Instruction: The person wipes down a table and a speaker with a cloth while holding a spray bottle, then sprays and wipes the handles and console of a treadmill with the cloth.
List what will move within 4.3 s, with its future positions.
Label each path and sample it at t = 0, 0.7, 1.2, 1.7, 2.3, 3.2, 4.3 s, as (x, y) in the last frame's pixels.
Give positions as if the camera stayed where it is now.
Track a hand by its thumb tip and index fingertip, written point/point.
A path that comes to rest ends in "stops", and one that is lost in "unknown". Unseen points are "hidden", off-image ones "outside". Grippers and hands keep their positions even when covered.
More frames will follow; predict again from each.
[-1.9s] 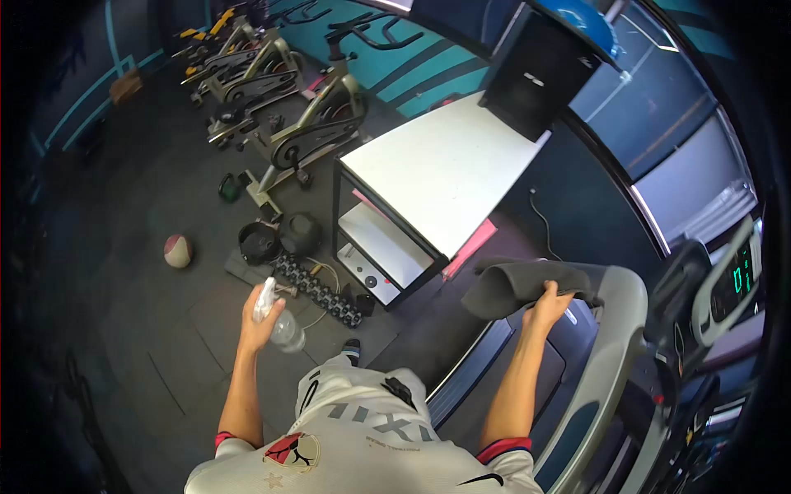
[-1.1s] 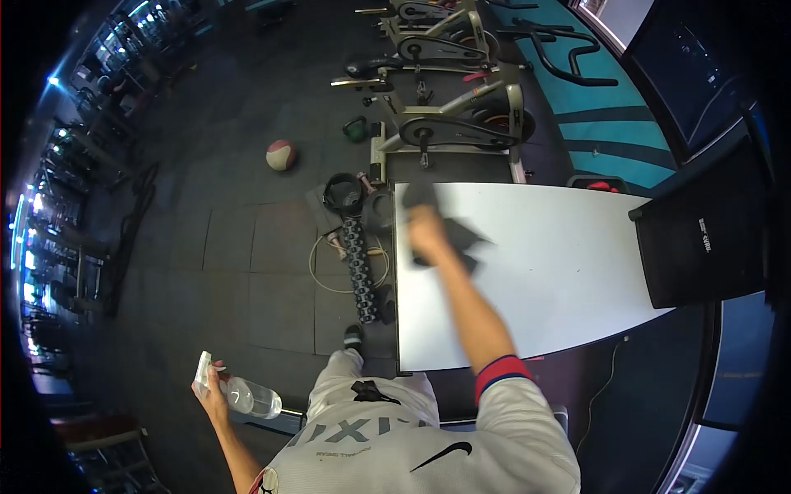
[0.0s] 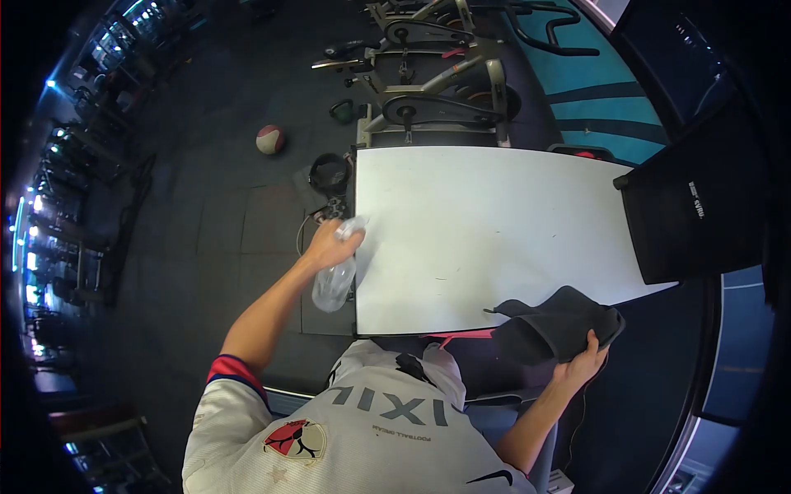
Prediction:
clear spray bottle: (336, 269) (522, 262) (327, 326) (318, 361) (263, 340) (260, 332) (328, 326)
dark gray cloth: (556, 326) (633, 314) (564, 236) (388, 203) (392, 170) (416, 240) (414, 297)
left hand: (360, 234)/(352, 241) (550, 230)/(535, 235) (302, 295)/(291, 291) (274, 337)/(279, 336) (236, 323)/(242, 325) (239, 310)/(245, 310) (302, 295)/(298, 288)
right hand: (592, 330)/(604, 319) (647, 316)/(654, 307) (541, 228)/(556, 211) (374, 226)/(372, 197) (370, 167)/(381, 143) (396, 245)/(408, 224) (407, 331)/(398, 317)

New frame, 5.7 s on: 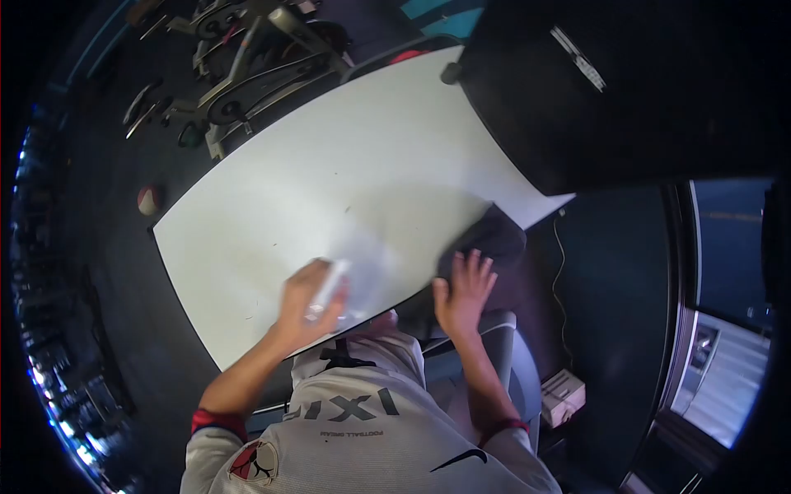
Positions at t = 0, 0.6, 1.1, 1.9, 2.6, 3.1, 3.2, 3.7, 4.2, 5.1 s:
clear spray bottle: (331, 291) (225, 319) (227, 324) (227, 322) (227, 324) (226, 324) (227, 324) (224, 325) (200, 363) (207, 440)
dark gray cloth: (470, 269) (396, 95) (344, 123) (451, 126) (461, 134) (443, 104) (451, 121) (434, 154) (363, 234) (275, 194)
left hand: (343, 294)/(340, 286) (208, 320)/(206, 318) (209, 324)/(206, 321) (201, 320)/(201, 311) (206, 322)/(203, 313) (208, 321)/(203, 316) (208, 322)/(203, 316) (212, 323)/(205, 316) (164, 365)/(168, 354) (186, 448)/(189, 441)
right hand: (438, 281)/(461, 254) (364, 84)/(383, 59) (315, 127)/(322, 99) (441, 114)/(455, 96) (447, 130)/(459, 111) (435, 90)/(446, 74) (443, 110)/(452, 92) (415, 147)/(420, 120) (362, 258)/(348, 230) (253, 205)/(254, 175)

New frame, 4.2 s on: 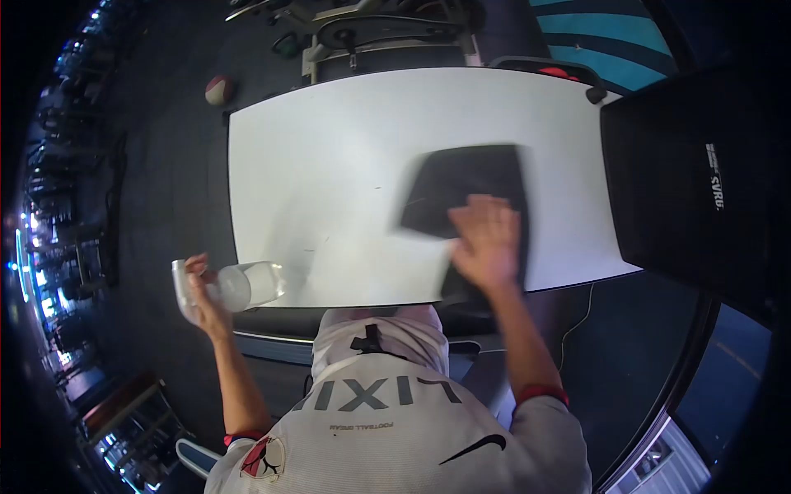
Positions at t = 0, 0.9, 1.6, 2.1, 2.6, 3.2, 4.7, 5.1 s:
clear spray bottle: (235, 287) (194, 362) (187, 356) (241, 476) (625, 445) (620, 417) outside (445, 493)
dark gray cloth: (472, 222) (390, 139) (305, 289) (425, 373) (643, 398) (677, 371) (657, 333) (629, 369)
left hand: (190, 275)/(198, 262) (167, 363)/(172, 355) (157, 345)/(163, 334) (211, 477)/(213, 452) (649, 431)/(647, 425) (646, 403)/(641, 395) (474, 493)/(462, 488) (447, 486)/(438, 482)
right hand: (459, 244)/(459, 212) (358, 139)/(374, 109) (300, 320)/(286, 290) (389, 396)/(390, 371) (640, 411)/(635, 404) (666, 381)/(671, 367) (640, 333)/(649, 323) (602, 368)/(617, 353)

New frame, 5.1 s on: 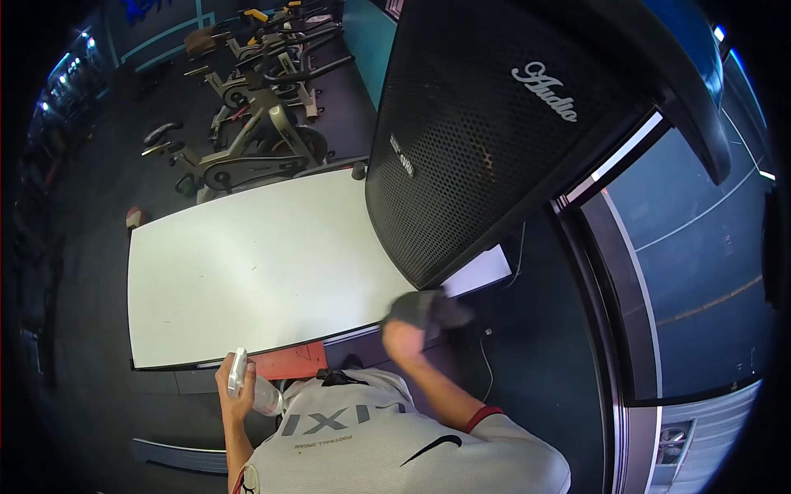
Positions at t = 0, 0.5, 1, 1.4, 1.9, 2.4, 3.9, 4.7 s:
clear spray bottle: (257, 389) (251, 397) (245, 386) (231, 370) (233, 365) (238, 391) (268, 386) (271, 393)
dark gray cloth: (426, 314) (391, 293) (280, 300) (342, 264) (365, 245) (219, 228) (488, 273) (452, 297)
left hand: (250, 365)/(247, 368) (242, 374)/(240, 377) (235, 366)/(235, 370) (227, 356)/(226, 360) (228, 355)/(227, 358) (228, 381)/(229, 385) (262, 359)/(249, 343) (266, 368)/(257, 358)
right hand: (391, 315)/(402, 302) (380, 310)/(386, 289) (283, 329)/(275, 308) (321, 285)/(330, 263) (355, 259)/(361, 242) (198, 232)/(201, 213) (463, 271)/(481, 253) (475, 271)/(457, 264)

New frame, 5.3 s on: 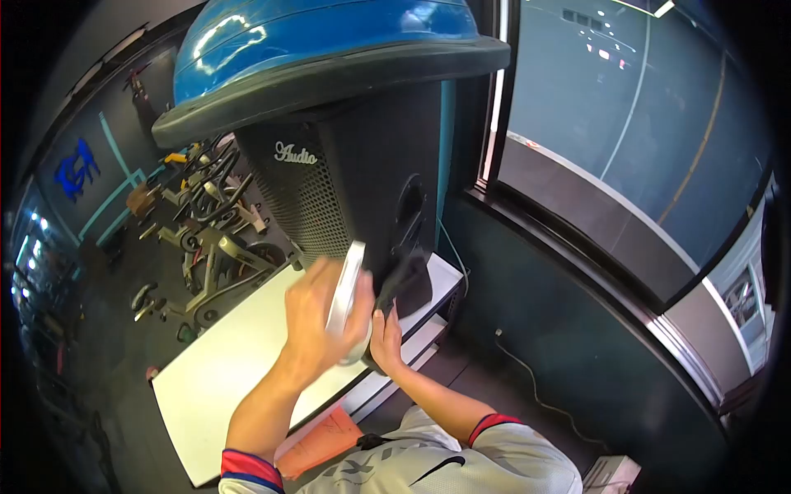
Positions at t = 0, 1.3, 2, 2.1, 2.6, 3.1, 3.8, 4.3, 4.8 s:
clear spray bottle: (349, 314) (388, 430) (416, 333) (421, 302) (429, 333) (432, 337) (404, 393) (404, 394) (386, 414)
dark gray cloth: (403, 294) (445, 127) (381, 188) (428, 131) (425, 132) (438, 197) (428, 240) (372, 320) (405, 319)
left hand: (363, 279)/(356, 282) (365, 405)/(363, 410) (401, 306)/(400, 309) (409, 267)/(407, 273) (427, 304)/(421, 310) (435, 319)/(427, 320) (389, 377)/(387, 381) (383, 374)/(379, 380) (363, 396)/(363, 402)
right hand: (379, 311)/(391, 295) (435, 103)/(435, 90) (382, 173)/(389, 131) (407, 124)/(422, 95) (410, 125)/(422, 100) (425, 197)/(427, 181) (421, 225)/(420, 219) (365, 340)/(352, 318) (405, 319)/(399, 307)

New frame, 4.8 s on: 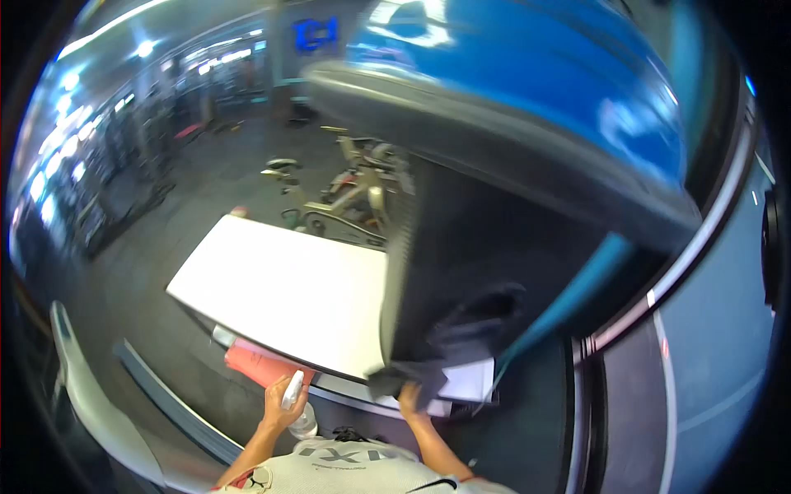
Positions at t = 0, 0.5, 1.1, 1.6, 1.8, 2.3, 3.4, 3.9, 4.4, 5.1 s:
clear spray bottle: (299, 412) (221, 361) (139, 307) (135, 306) (132, 295) (122, 261) (144, 220) (104, 235) (77, 254) (65, 286)
dark gray cloth: (408, 380) (377, 376) (216, 302) (294, 253) (273, 235) (200, 246) (163, 228) (99, 247) (80, 256) (48, 294)
left hand: (304, 387)/(299, 389) (223, 337)/(220, 342) (133, 291)/(135, 296) (133, 290)/(132, 297) (129, 279)/(130, 287) (124, 249)/(124, 254) (150, 215)/(151, 216) (100, 238)/(102, 240) (74, 258)/(75, 260) (57, 290)/(61, 295)
right hand: (407, 381)/(416, 369) (351, 371)/(359, 358) (205, 313)/(214, 306) (285, 248)/(299, 239) (262, 220)/(275, 215) (187, 247)/(197, 240) (166, 223)/(173, 232) (97, 244)/(101, 253) (71, 257)/(75, 265) (39, 292)/(42, 301)

